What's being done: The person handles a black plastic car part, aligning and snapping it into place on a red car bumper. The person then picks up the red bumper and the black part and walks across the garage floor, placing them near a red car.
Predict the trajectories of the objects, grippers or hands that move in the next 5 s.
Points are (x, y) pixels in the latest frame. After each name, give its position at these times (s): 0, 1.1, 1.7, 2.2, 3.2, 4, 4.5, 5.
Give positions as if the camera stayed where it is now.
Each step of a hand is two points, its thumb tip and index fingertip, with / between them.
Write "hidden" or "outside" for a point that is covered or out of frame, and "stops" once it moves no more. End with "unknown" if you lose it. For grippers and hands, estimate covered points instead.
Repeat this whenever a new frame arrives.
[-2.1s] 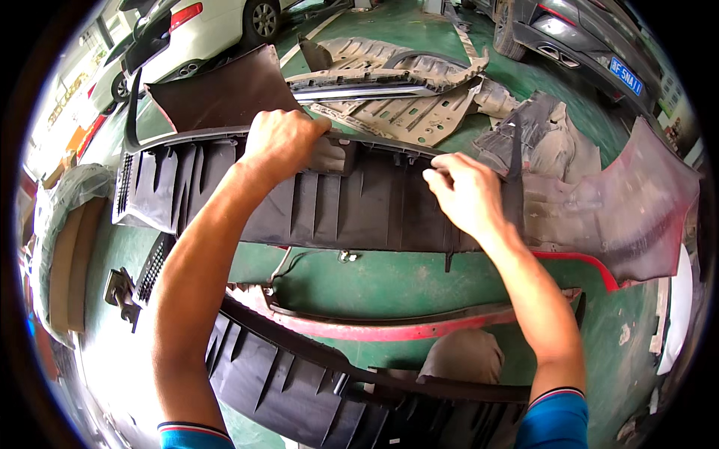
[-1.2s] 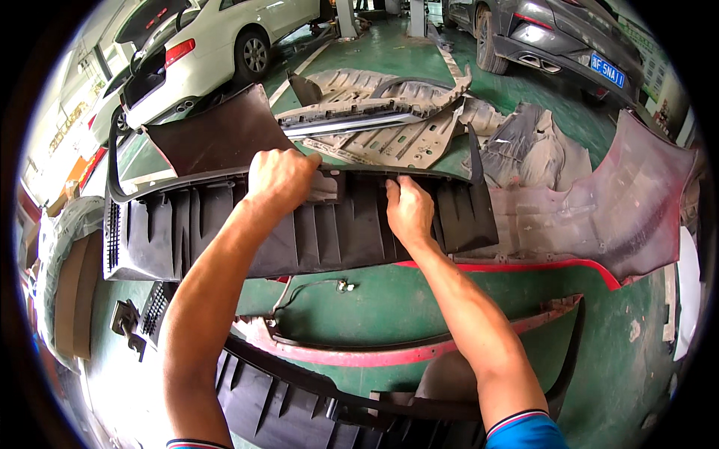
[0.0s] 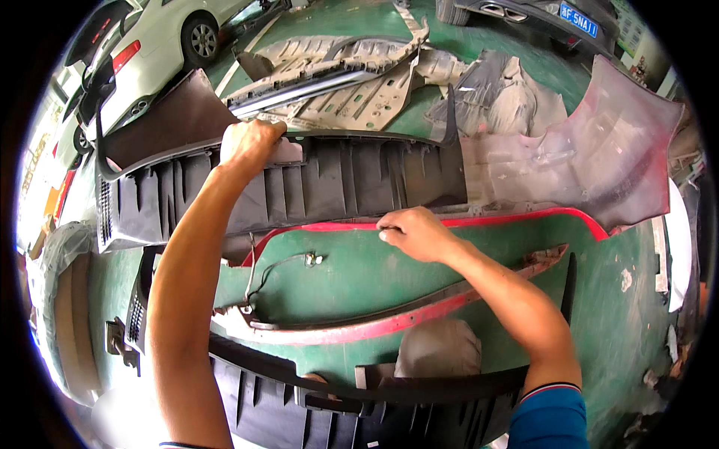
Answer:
dusty black ribbed plastic trim panel: (286, 185) (322, 199) stops
clean black trim panel with white sticker: (326, 415) (343, 408) (322, 382) (336, 379) (333, 378) (337, 382) stops
small metal fastener clip: hidden hidden hidden (402, 258) (378, 298) (365, 303) stops
left hand: (276, 141)/(274, 136) (278, 361)/(266, 336) (223, 347)/(211, 322) (285, 346)/(275, 324) (282, 330)/(265, 338) (278, 333)/(265, 340) (280, 334)/(266, 337) (281, 333)/(269, 335)
right hand: (383, 234)/(382, 229) (380, 283)/(378, 276) (401, 272)/(401, 273) (405, 265)/(402, 259) (383, 307)/(384, 298) (371, 309)/(379, 307) (368, 312)/(375, 309) (369, 315)/(376, 302)

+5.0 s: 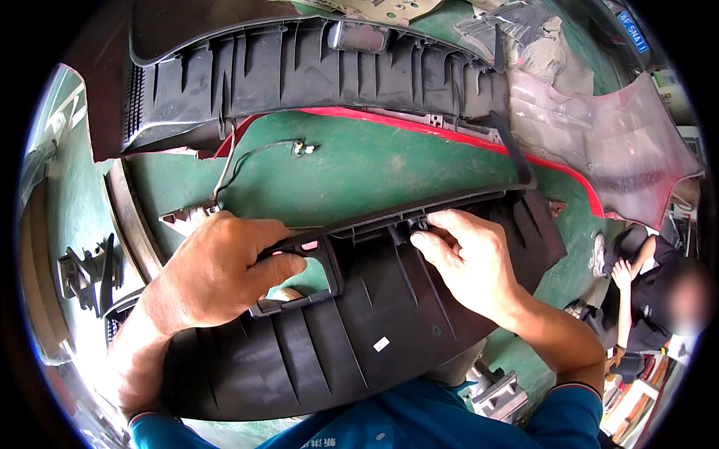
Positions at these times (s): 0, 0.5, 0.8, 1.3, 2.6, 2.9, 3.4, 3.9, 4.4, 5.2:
dusty black ribbed plastic trim panel: (339, 76) (339, 76) (339, 76) (339, 76) (406, 79) (402, 86) (412, 87) (409, 87) (425, 85) outside
clean black trim panel with white sticker: (351, 314) (351, 313) (349, 309) (364, 313) (496, 352) stops
left hand: (299, 264)/(275, 265) (299, 262)/(272, 262) (297, 258)/(271, 258) (278, 313)/(273, 279) (412, 45)/(397, 17) (424, 49)/(397, 32) (427, 58)/(403, 38) (428, 59)/(399, 41) (438, 57)/(413, 38) outside
right hand: (419, 239)/(427, 222) (411, 236)/(414, 229) (405, 259)/(413, 227) (533, 210)/(519, 175) (524, 76)/(522, 62) (578, 120)/(583, 116) (538, 111)/(539, 119) (532, 100)/(537, 114) (524, 106)/(525, 119) (526, 194)/(534, 194)

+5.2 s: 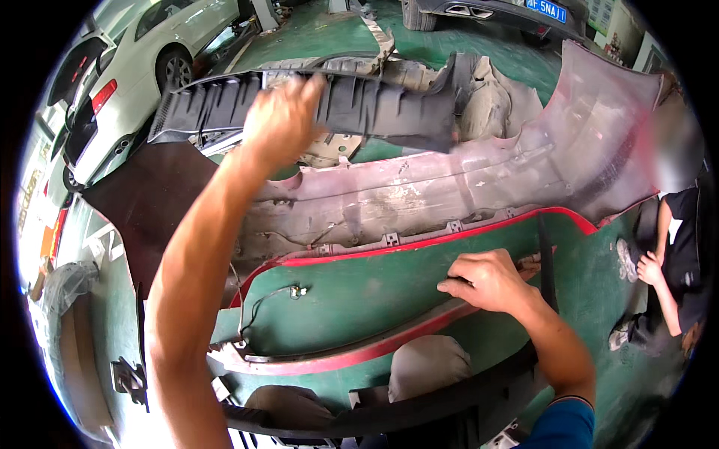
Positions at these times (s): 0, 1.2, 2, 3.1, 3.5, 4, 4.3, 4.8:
dusty black ribbed plastic trim panel: (320, 109) (280, 97) stops
clean black trim panel with white sticker: (376, 427) (333, 374) (326, 377) (321, 380) (320, 381) (324, 384) (327, 384) (331, 386)
small metal fastener clip: hidden (487, 276) (424, 272) (412, 268) (418, 269) (429, 273) stops
left hand: (317, 132)/(313, 81) (281, 366)/(306, 311) (286, 369)/(299, 318) (285, 372)/(300, 322) (287, 375)/(299, 325) (288, 380)/(304, 330) stops
right hand: (442, 287)/(456, 281) (490, 269)/(493, 264) (424, 277)/(439, 277) (416, 273)/(435, 276) (418, 271)/(435, 274) (432, 276)/(441, 276) (424, 281)/(440, 275) (415, 277)/(437, 276)

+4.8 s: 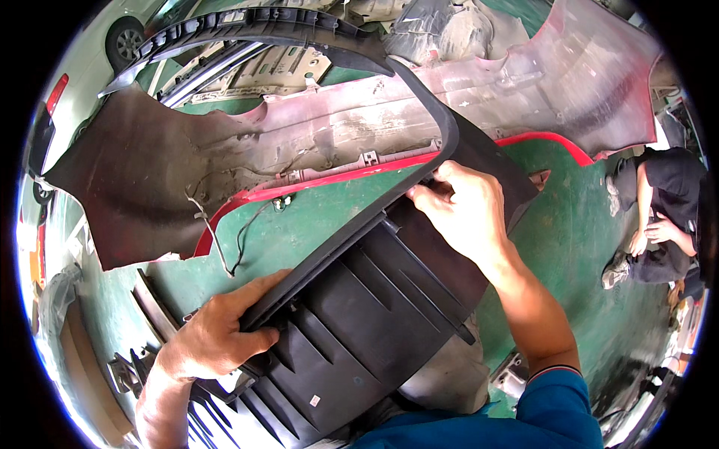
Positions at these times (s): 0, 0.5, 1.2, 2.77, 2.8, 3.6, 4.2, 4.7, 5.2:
clean black trim panel with white sticker: (324, 342) (324, 342) (320, 338) hidden hidden hidden (594, 372) outside (553, 408)
red car bumper cover: (335, 123) (335, 123) (335, 123) (335, 123) (335, 123) (335, 123) (335, 123) (374, 127) (369, 128)

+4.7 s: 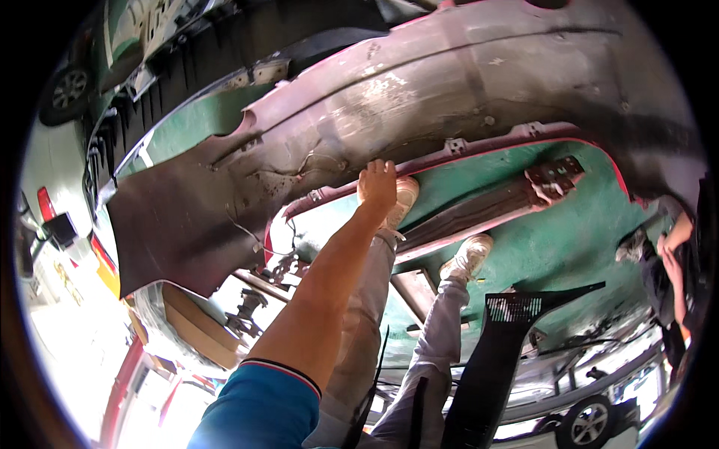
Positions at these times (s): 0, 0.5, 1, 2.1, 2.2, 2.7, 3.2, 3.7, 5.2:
clean black trim panel with white sticker: (485, 382) (509, 358) (500, 360) (474, 382) (478, 386) (477, 429) outside outside outside
red car bumper cover: (376, 107) (368, 109) (396, 97) outside hidden hidden (561, 158) (597, 213) (630, 285)
left hand: (386, 184)/(388, 166) (395, 178)/(394, 171) (381, 182)/(374, 174) unknown
right hand: outside outside outside (426, 443)/(440, 438) (427, 445)/(441, 440) outside outside outside outside

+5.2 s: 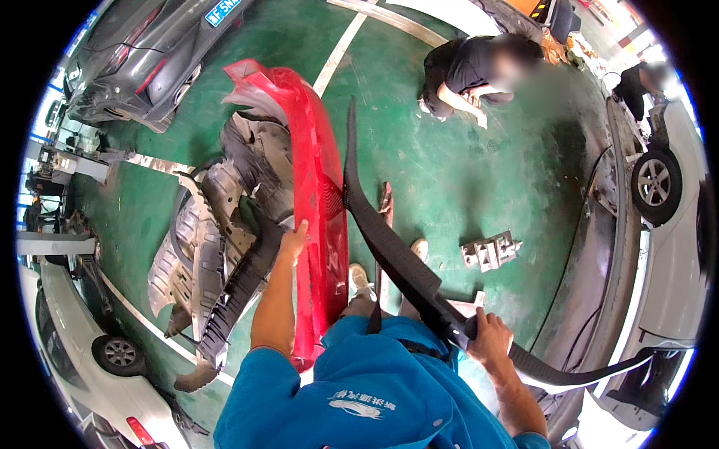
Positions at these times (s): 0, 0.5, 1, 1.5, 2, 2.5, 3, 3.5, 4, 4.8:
clean black trim panel with white sticker: (444, 314) (427, 271) (444, 282) (441, 279) (470, 287) (468, 302) (477, 292) (510, 269) (512, 197) (532, 188)
red car bumper cover: (320, 208) (316, 212) (304, 216) (303, 218) (302, 218) (279, 210) (293, 172) (359, 128) (382, 147) (444, 178)
left hand: (300, 221)/(301, 234) (296, 223)/(297, 237) (282, 240)/(283, 252) (282, 249)/(283, 261) (278, 249)/(280, 262) (231, 231)/(235, 243) (234, 233)/(240, 236) (286, 173)/(284, 183) (353, 160)/(336, 182) (445, 154)/(422, 166)
right hand: (475, 337)/(479, 313) (447, 292)/(455, 267) (477, 311)/(482, 286) (489, 315)/(481, 294) (511, 334)/(508, 314) (500, 346)/(502, 329) (494, 326)/(498, 312) (520, 296)/(526, 284) (526, 266)/(530, 257) (542, 257)/(543, 249)

